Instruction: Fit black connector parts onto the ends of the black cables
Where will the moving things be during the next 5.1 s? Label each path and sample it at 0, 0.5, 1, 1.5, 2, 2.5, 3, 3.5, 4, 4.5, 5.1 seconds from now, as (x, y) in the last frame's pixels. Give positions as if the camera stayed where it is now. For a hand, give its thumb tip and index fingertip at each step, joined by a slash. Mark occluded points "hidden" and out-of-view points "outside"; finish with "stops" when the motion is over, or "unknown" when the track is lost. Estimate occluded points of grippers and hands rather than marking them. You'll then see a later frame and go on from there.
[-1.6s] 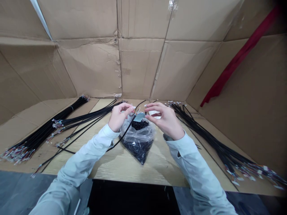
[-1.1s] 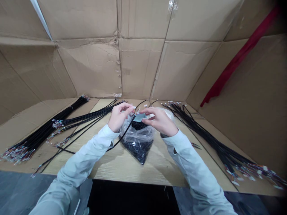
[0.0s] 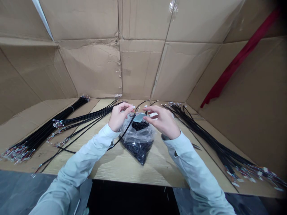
small white connector housing: (134, 107) (133, 106) (133, 106) (134, 107) (134, 106) (134, 107) (136, 110) (136, 114) stops
left hand: (135, 107)/(133, 109) (135, 106)/(133, 108) (134, 106)/(132, 108) (135, 107)/(133, 109) (134, 106)/(133, 108) (136, 108)/(134, 109) (138, 110)/(137, 111) (137, 115)/(136, 117) (137, 115)/(136, 117) (137, 115)/(137, 116) (139, 114)/(136, 115)
right hand: (144, 117)/(142, 111) (141, 119)/(140, 113) (142, 116)/(140, 112) (141, 117)/(138, 114) (136, 114)/(138, 111) (138, 113)/(137, 113) (141, 115)/(138, 116) (140, 121)/(138, 123) (140, 120)/(137, 122) stops

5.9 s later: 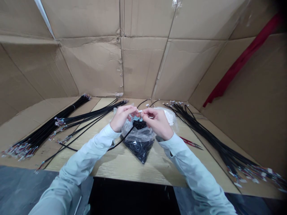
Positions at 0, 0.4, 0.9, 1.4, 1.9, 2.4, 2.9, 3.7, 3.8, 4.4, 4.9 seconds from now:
small white connector housing: (139, 111) (139, 111) (137, 108) (138, 109) (137, 108) (137, 107) (135, 105) (133, 104) (133, 104) (134, 105) (135, 106)
left hand: (138, 108)/(139, 114) (141, 111)/(139, 112) (138, 108)/(137, 110) (139, 108)/(137, 110) (138, 108)/(137, 110) (138, 108)/(136, 109) (136, 105)/(134, 107) (135, 105)/(133, 107) (134, 104)/(133, 107) (134, 104)/(133, 106) (136, 106)/(135, 108)
right hand: (140, 114)/(139, 117) (140, 114)/(139, 116) (158, 102)/(156, 103) (163, 99)/(161, 100) (145, 112)/(142, 109) (142, 111)/(138, 109) (142, 110)/(140, 110) (139, 115)/(138, 116) (138, 117)/(136, 117) (141, 110)/(141, 109) (143, 112)/(139, 111)

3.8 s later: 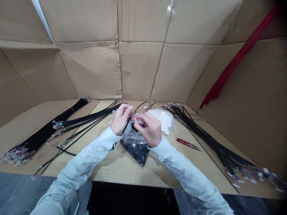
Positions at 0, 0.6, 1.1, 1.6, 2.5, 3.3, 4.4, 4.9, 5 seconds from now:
small white connector housing: (131, 107) (132, 108) (133, 109) (135, 111) stops
left hand: (132, 107)/(131, 109) (132, 107)/(131, 109) (134, 108)/(133, 111) stops
right hand: (136, 119)/(135, 119) (139, 113)/(139, 112) (141, 114)/(137, 113) (142, 115)/(136, 119) (142, 109)/(141, 119) (139, 115)/(138, 118) (139, 118)/(137, 119) (138, 115)/(138, 115) (139, 115)/(137, 115)

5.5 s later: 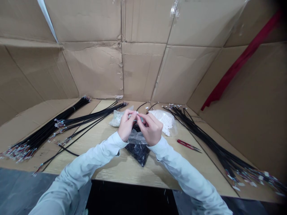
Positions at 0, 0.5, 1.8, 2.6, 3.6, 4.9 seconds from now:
left hand: (137, 112)/(135, 115) (140, 112)/(139, 114) (140, 111)/(139, 114) (138, 112)/(135, 116) (138, 114)/(132, 121) (135, 115)/(132, 121)
right hand: (139, 118)/(137, 115) (141, 116)/(139, 116) (141, 116)/(140, 117) (141, 118)/(140, 119) (139, 121)/(141, 126) (137, 122)/(138, 124)

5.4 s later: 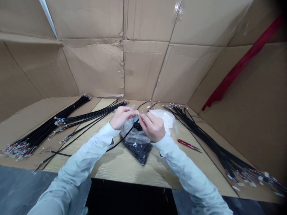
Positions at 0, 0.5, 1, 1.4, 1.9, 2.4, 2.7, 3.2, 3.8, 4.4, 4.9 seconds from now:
left hand: (138, 111)/(135, 117) (143, 113)/(141, 114) (144, 113)/(144, 115) (143, 111)/(142, 113) (143, 111)/(143, 114) (144, 114)/(143, 116) (143, 113)/(143, 115) (143, 113)/(142, 115) (145, 115)/(141, 119) (139, 108)/(139, 110) (140, 109)/(139, 109)
right hand: (139, 118)/(140, 117) (143, 116)/(140, 113) (144, 114)/(143, 113) (145, 112)/(144, 109) (144, 114)/(143, 111) (145, 113)/(147, 118) (145, 115)/(146, 119) (143, 115)/(146, 118) (142, 119)/(143, 119) (139, 114)/(139, 113) (142, 113)/(140, 112)

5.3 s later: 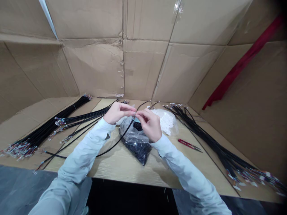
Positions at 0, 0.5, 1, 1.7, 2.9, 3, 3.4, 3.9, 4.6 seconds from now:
black cable with colored wire ends: (115, 145) (116, 142) (117, 144) (117, 147) (120, 150) (119, 149) (119, 148) (118, 150) (119, 151)
left hand: (136, 114)/(137, 111) (139, 112)/(138, 108) (138, 111)/(138, 107) (139, 112)/(138, 109) (142, 112)/(140, 110) (142, 112)/(141, 110) (141, 111)/(141, 107) (139, 115)/(140, 111) (137, 115)/(142, 115)
right hand: (137, 115)/(135, 116) (138, 114)/(138, 114) (141, 114)/(140, 111) (140, 114)/(137, 113) (143, 114)/(140, 114) (143, 114)/(140, 114) (142, 114)/(140, 114) (141, 113)/(140, 117) (142, 115)/(144, 119)

